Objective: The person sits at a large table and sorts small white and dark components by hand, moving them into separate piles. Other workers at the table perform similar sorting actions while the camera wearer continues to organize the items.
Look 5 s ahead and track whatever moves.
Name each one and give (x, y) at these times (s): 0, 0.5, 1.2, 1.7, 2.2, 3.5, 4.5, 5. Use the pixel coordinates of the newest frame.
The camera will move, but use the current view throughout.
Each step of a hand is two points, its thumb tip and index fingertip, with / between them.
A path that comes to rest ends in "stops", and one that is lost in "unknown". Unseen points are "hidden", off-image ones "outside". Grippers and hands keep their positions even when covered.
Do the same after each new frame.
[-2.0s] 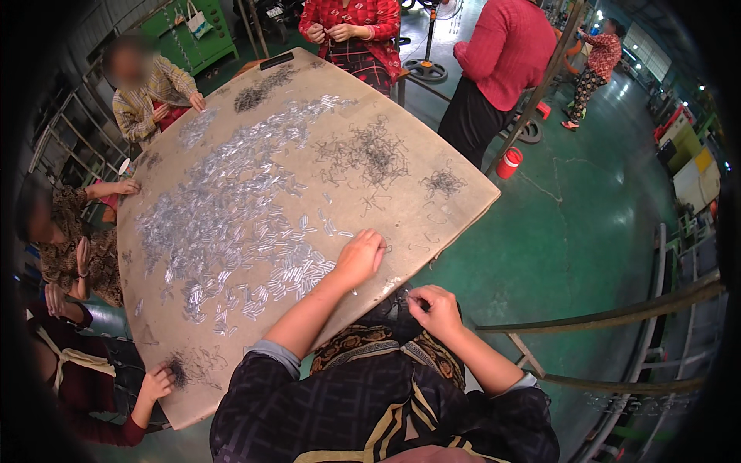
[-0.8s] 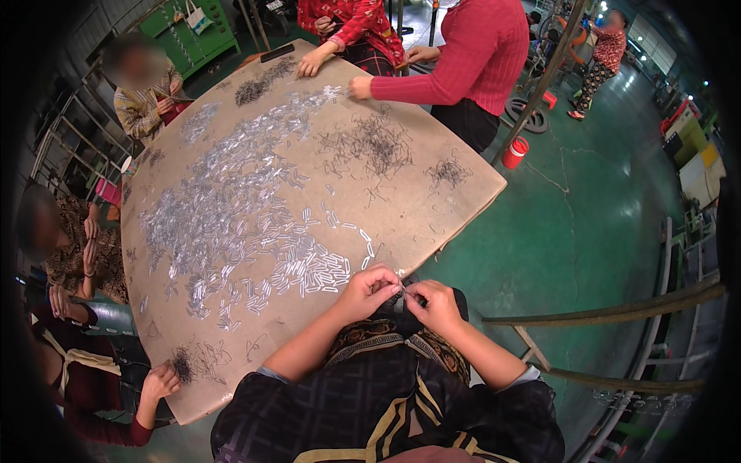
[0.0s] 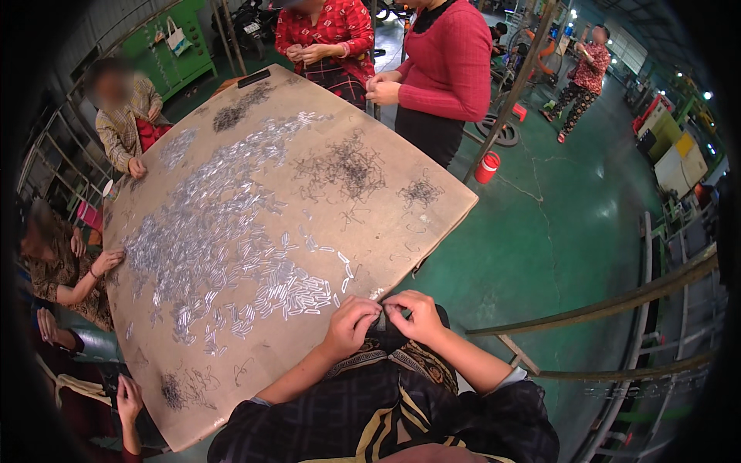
silver oval metal link: (345, 285) (345, 285) (345, 283) (348, 285) (384, 291) hidden hidden hidden
left hand: (373, 316)/(373, 313) (384, 329)/(384, 326) (384, 329)/(384, 327) (385, 329)/(384, 325) (381, 313)/(381, 309) (359, 279)/(358, 277) (374, 307)/(373, 303) (373, 316)/(374, 311)
right hand: (388, 310)/(387, 305) (367, 289)/(364, 282) (355, 285)/(354, 282) (353, 283)/(352, 280) (388, 293)/(386, 290) (393, 302)/(393, 299) (388, 310)/(388, 306) (385, 303)/(385, 302)

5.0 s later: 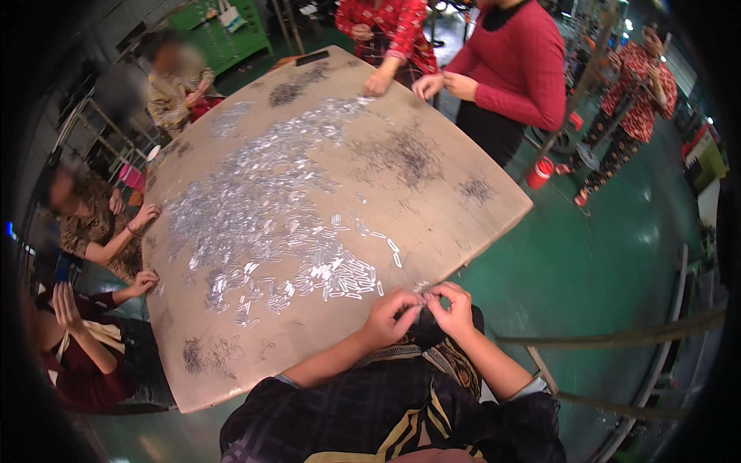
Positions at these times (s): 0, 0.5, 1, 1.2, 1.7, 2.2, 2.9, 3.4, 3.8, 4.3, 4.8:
silver oval metal link: (380, 288) (380, 288) (386, 287) (386, 285) (388, 291) (399, 283) (430, 295) hidden hidden hidden hidden
left hand: (416, 308)/(417, 304) (413, 319)/(413, 317) (418, 323)/(418, 319) (419, 324)/(419, 320) (418, 322)/(418, 320) (420, 320)/(420, 317) (427, 308)/(424, 304) (425, 303)/(425, 296) (399, 260)/(398, 257) (401, 256)/(400, 252) (414, 268)/(409, 266)
right hand: (428, 297)/(429, 295) (382, 293)/(383, 278) (389, 287)/(394, 275) (390, 288)/(396, 280) (394, 286)/(394, 283) (404, 284)/(400, 278) (438, 300)/(437, 294) (441, 301)/(441, 295) stops

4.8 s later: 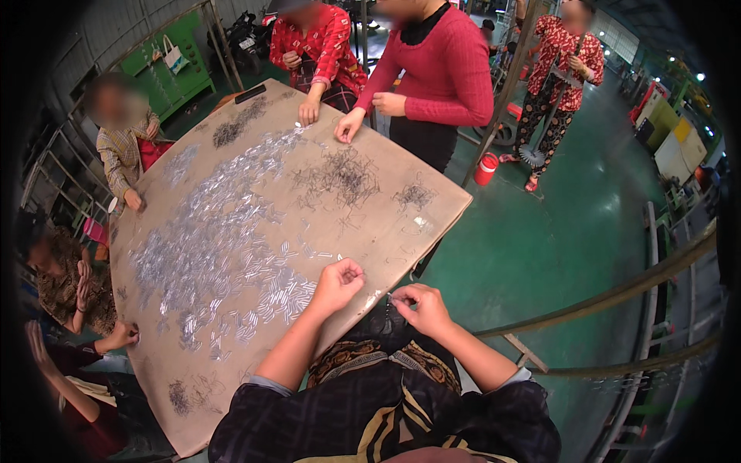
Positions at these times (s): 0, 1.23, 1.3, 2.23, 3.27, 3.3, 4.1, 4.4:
left hand: (364, 280)/(359, 278) (377, 298)/(372, 299) (378, 297)/(373, 298) (386, 306)/(385, 302) (380, 322)/(379, 319) stops
right hand: (394, 302)/(395, 297) (389, 310)/(390, 305) (388, 310)/(390, 305) (389, 310)/(394, 306) (333, 298)/(329, 285) (332, 298)/(329, 286) (330, 296)/(327, 292) (330, 290)/(328, 285)

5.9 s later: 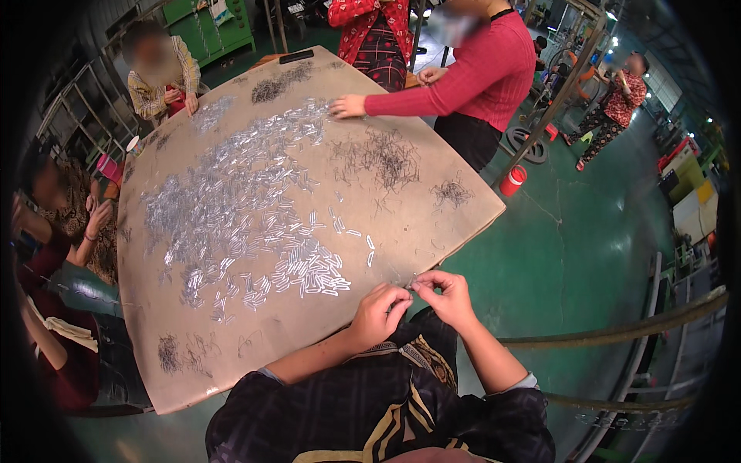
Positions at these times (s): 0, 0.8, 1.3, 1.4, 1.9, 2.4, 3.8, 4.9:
chain of metal links and wire hooks: (409, 296) (413, 296) (419, 288) (418, 289) (418, 295) (419, 296) (609, 298) hidden
left hand: (407, 303)/(406, 299) (395, 263)/(395, 260) (389, 247)/(388, 246) (389, 247)/(389, 246) (418, 283)/(418, 280) (420, 283)/(420, 279) (401, 274)/(402, 272) (399, 273)/(397, 271)
right hand: (414, 286)/(414, 282) (431, 290)/(430, 287) (434, 286)/(435, 284) (433, 287)/(434, 285) (427, 291)/(428, 287) (422, 288)/(424, 280) (682, 269)/(679, 271) unknown

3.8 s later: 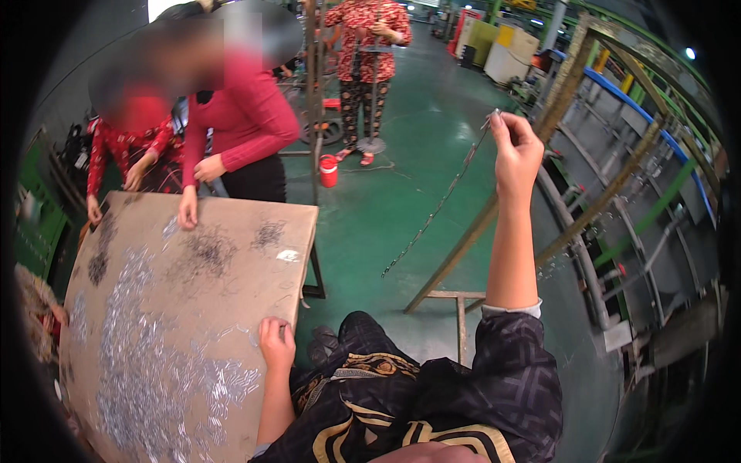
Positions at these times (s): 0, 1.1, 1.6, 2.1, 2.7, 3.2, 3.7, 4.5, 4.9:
chain of metal links and wire hooks: (442, 201) (620, 196) (618, 200) (614, 202) hidden hidden hidden hidden hidden
left hand: (286, 328)/(284, 327) (285, 329)/(282, 329) (285, 329)/(283, 329) (285, 330)/(282, 330) (223, 272)/(219, 273) (225, 281)/(218, 281) stops
right hand: (492, 116)/(491, 119) (665, 92)/(665, 96) (662, 92)/(661, 95) (662, 100)/(663, 103) (263, 317)/(253, 288) (215, 425)/(218, 401) (214, 415)/(214, 390) (217, 419)/(216, 396) (227, 422)/(219, 395)

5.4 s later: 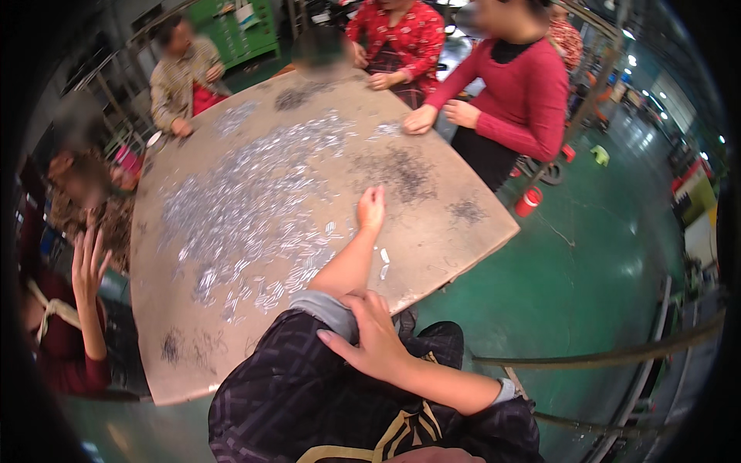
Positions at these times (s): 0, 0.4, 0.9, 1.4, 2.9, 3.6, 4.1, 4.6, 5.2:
bunch of dark wire hooks: (404, 175) (404, 175) (404, 175) (404, 175) (404, 175) (411, 185) (404, 176) (414, 198) (422, 193)
left hand: (380, 188)/(380, 197) (369, 183)/(377, 193) (380, 183)/(384, 195) (387, 184)/(388, 193) (419, 216)/(421, 209) (405, 187)/(409, 180) (399, 168)/(402, 165) (425, 225)/(420, 225) (432, 212)/(431, 209)
right hand: (325, 335)/(342, 304) (332, 339)/(344, 303) (325, 390)/(328, 361) (344, 358)/(334, 325) (435, 243)/(459, 232) (443, 243)/(464, 233) (441, 244)/(462, 233) unknown

